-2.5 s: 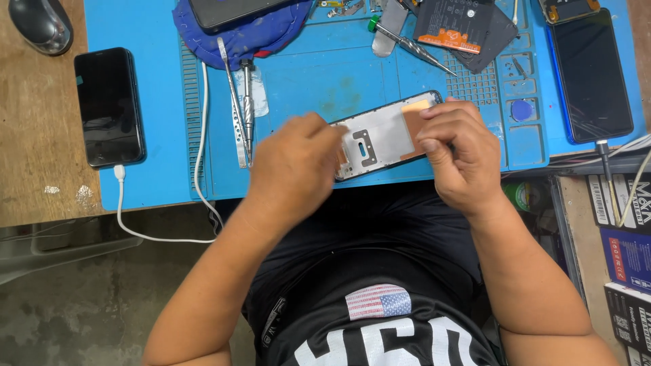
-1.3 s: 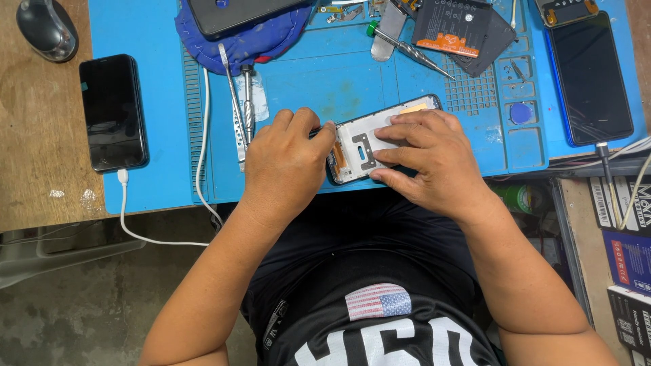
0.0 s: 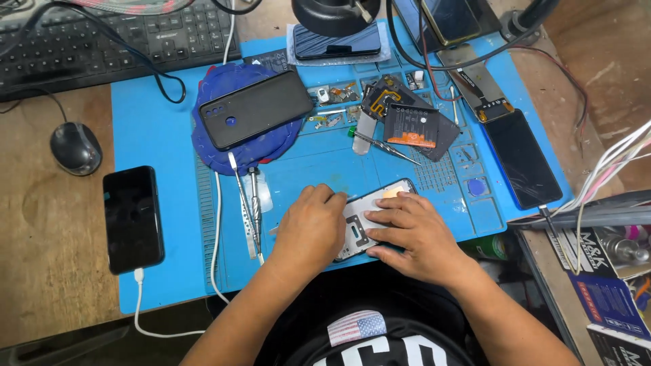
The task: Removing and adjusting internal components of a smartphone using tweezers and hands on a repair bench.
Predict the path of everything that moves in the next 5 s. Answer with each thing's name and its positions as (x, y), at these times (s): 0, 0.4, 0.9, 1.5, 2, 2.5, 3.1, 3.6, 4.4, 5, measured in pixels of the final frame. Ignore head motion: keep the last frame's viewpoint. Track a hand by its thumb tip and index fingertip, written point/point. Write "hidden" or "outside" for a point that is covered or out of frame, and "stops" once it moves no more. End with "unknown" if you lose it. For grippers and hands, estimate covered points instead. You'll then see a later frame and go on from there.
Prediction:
left hand: (336, 209)/(343, 201) (308, 221)/(318, 209) (318, 224)/(333, 211) (321, 225)/(328, 216) (330, 218)/(336, 211) (326, 216)/(331, 209) (324, 223)/(330, 212) (327, 219)/(331, 211) (329, 214)/(337, 209) (334, 217)/(340, 207)

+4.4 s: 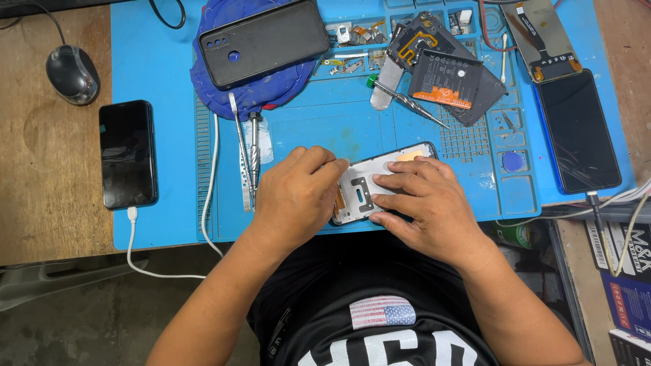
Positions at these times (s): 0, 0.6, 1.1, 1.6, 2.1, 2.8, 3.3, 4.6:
left hand: (332, 176)/(341, 171) (338, 180)/(346, 170) (340, 177)/(348, 169) (344, 175)/(351, 169) (349, 173)/(356, 168) (353, 175)/(361, 167) (355, 173)/(363, 165) (353, 164)/(357, 166)

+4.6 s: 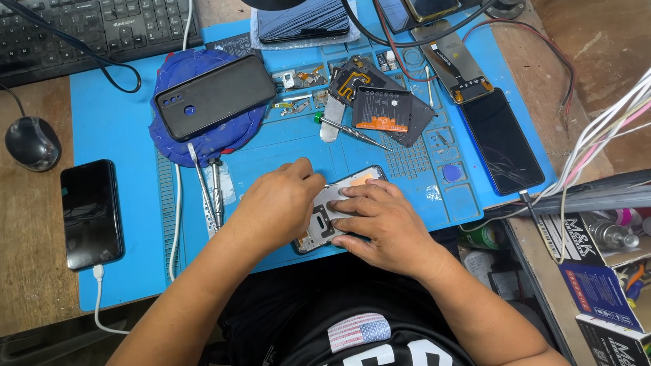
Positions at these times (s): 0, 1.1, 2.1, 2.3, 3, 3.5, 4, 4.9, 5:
opened phone frame with silver and copper plate: (337, 208) (334, 208) (326, 211) (326, 211) (326, 211) (324, 187) stops
thin metal tweezers: hidden (299, 187) (279, 233) (305, 271) (267, 271) (261, 244) (257, 234) (260, 230) (263, 229)
left hand: (308, 192)/(313, 194) (315, 183)/(322, 177) (291, 229)/(296, 221) (318, 266)/(321, 255) (285, 263)/(278, 229) (266, 240)/(280, 228) (257, 229)/(277, 221) (264, 226)/(280, 218) (266, 225)/(285, 216)
right hand: (331, 239)/(334, 228) (332, 237)/(334, 226) (371, 155)/(373, 165) (377, 261)/(378, 241) (388, 200)/(396, 175) (377, 193)/(383, 138) stops

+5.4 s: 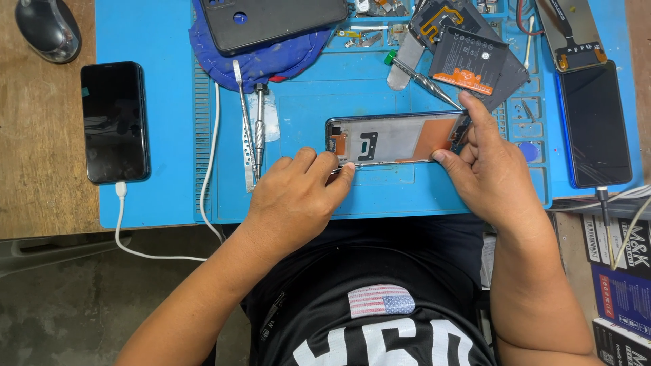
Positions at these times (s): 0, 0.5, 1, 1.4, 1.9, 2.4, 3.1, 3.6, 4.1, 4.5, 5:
left hand: (329, 172)/(347, 165) (334, 169)/(352, 165) (326, 170)/(341, 167) (329, 172)/(346, 166) (336, 172)/(356, 165) (321, 167)/(343, 168) (326, 168)/(344, 168) (336, 169)/(348, 168) (338, 167)/(355, 165) (340, 166)/(354, 166) (350, 166)/(359, 167)

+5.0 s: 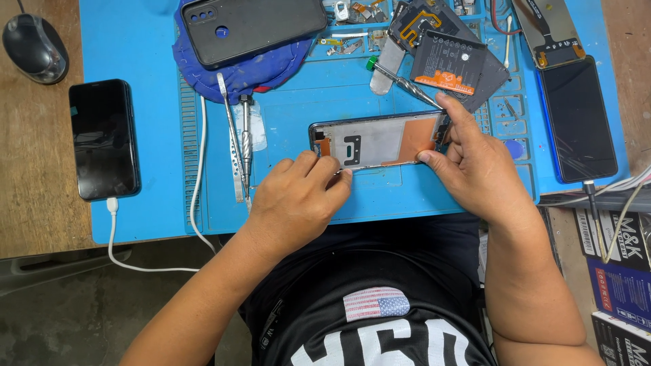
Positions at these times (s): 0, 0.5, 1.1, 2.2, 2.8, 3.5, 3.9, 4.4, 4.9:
left hand: (335, 172)/(344, 172) (328, 169)/(342, 179) (318, 176)/(347, 172) (327, 179)/(342, 175) (329, 179)/(349, 173) (329, 174)/(342, 174) (333, 175)/(343, 174) (327, 172)/(347, 166) (326, 174)/(344, 174)

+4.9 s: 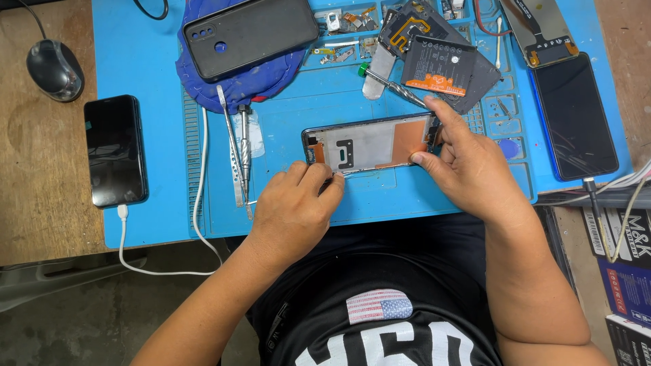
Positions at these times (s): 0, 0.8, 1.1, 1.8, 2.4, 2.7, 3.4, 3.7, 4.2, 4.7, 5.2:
opened phone frame with silver and copper plate: (369, 143) (368, 145) (369, 143) (369, 143) (370, 143) (370, 144) (369, 144) (370, 144) (370, 143) (360, 159) (350, 158)
thin metal tweezers: (303, 187) (329, 182) (331, 185) (335, 183) (336, 181) (334, 182) (347, 180) (333, 181) (330, 185) (362, 246) (346, 262)
left hand: (320, 178)/(337, 177) (349, 176)/(364, 167) (357, 180)/(365, 176) (359, 179)/(366, 177) (364, 173)/(369, 176) (352, 183)/(365, 179) (373, 176)/(381, 177) (352, 178)/(366, 177) (346, 182)/(360, 179) (388, 243)/(399, 237) (376, 263)/(365, 266)
right hand: (419, 158)/(429, 100) (418, 158)/(429, 100) (422, 157)/(429, 102) (423, 155)/(431, 101) (422, 156)/(431, 101) (422, 154)/(431, 100) (423, 155)/(432, 100) (423, 156)/(430, 100) (423, 155)/(429, 101) (409, 166)/(411, 124) (391, 263)/(383, 254)

